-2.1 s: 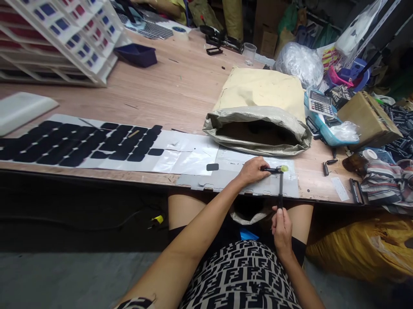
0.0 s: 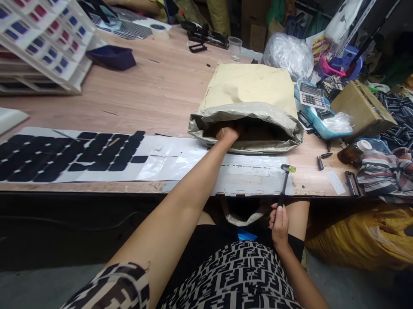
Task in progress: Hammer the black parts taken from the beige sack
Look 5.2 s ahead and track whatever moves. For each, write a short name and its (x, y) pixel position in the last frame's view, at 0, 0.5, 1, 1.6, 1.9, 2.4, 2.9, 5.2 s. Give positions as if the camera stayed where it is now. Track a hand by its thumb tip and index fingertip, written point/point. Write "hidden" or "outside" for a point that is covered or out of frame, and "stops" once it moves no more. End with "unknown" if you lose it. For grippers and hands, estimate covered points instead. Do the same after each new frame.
small hammer with yellow tip: (284, 186) (285, 186) (281, 185) (277, 184) (269, 185) (283, 186) stops
black plastic part: hidden (262, 168) (263, 168) (263, 167) (261, 166) (263, 166) (259, 204) hidden
left hand: (242, 127)/(234, 128) (259, 170)/(256, 169) (263, 171)/(263, 167) (263, 170)/(263, 167) (263, 170)/(264, 166) (263, 169)/(262, 167) (257, 207)/(258, 201) unknown

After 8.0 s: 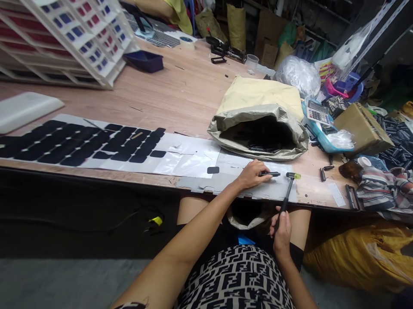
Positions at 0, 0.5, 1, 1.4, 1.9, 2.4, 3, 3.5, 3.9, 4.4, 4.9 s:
small hammer with yellow tip: (288, 193) (288, 193) (288, 193) (287, 193) (288, 193) (285, 193) (275, 192) (287, 192) stops
black plastic part: (270, 173) (256, 203) hidden hidden hidden hidden hidden hidden hidden hidden hidden
black plastic part: hidden hidden hidden hidden (269, 165) (268, 175) (266, 173) (268, 174) (257, 208) hidden hidden
left hand: (271, 177)/(269, 176) (257, 213)/(259, 209) (258, 149)/(256, 145) (256, 153)/(256, 152) (266, 165)/(267, 163) (269, 177)/(270, 173) (269, 177)/(270, 174) (269, 178)/(269, 174) (257, 211)/(259, 207) (259, 151)/(258, 150) (267, 169)/(266, 165)
right hand: (283, 212)/(277, 209) (283, 211)/(275, 211) (283, 212)/(275, 211) (283, 212)/(275, 211) (284, 212)/(275, 211) (282, 214)/(275, 212) (274, 215)/(269, 212) (284, 212)/(276, 210) stops

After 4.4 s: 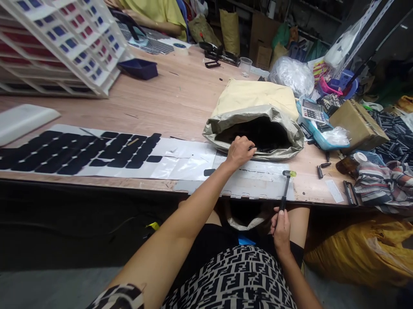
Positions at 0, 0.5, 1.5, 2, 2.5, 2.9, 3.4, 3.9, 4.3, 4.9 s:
small hammer with yellow tip: (285, 191) (285, 191) (277, 191) (283, 191) (286, 193) (286, 193) (287, 193) (285, 192) (276, 190) (282, 191)
black plastic part: hidden (264, 166) (264, 173) (264, 174) (256, 204) hidden hidden hidden hidden hidden
left hand: (255, 151)/(254, 150) (263, 168)/(263, 165) (265, 177)/(266, 174) (265, 177)/(265, 174) (257, 209)/(258, 203) (257, 163)/(255, 160) (248, 146)/(245, 145) (266, 178)/(265, 175) stops

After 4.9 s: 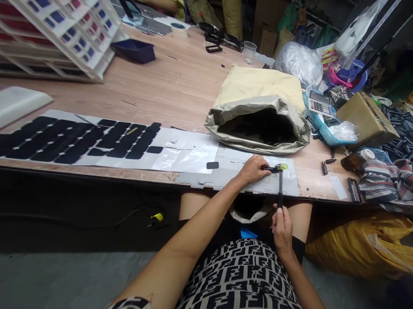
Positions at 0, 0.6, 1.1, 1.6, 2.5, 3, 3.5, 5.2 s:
black plastic part: (270, 168) (266, 196) hidden hidden hidden hidden hidden hidden
left hand: (269, 172)/(269, 170) (263, 199)/(264, 195) (250, 137)/(250, 134) (243, 136)/(241, 133) (269, 171)/(272, 168) (268, 171)/(271, 169) (269, 172)/(270, 168) (256, 136)/(253, 133)

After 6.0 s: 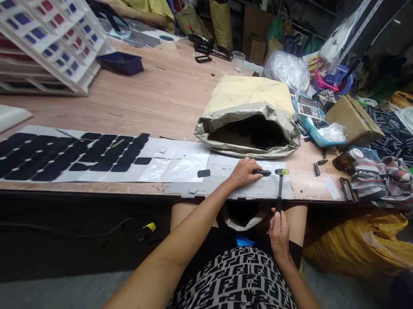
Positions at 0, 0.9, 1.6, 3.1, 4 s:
black plastic part: (261, 172) (261, 171) (262, 181) hidden hidden
left hand: (261, 175)/(262, 171) (261, 175)/(262, 171) (262, 183)/(260, 184) (263, 152)/(260, 149) (260, 178)/(260, 175)

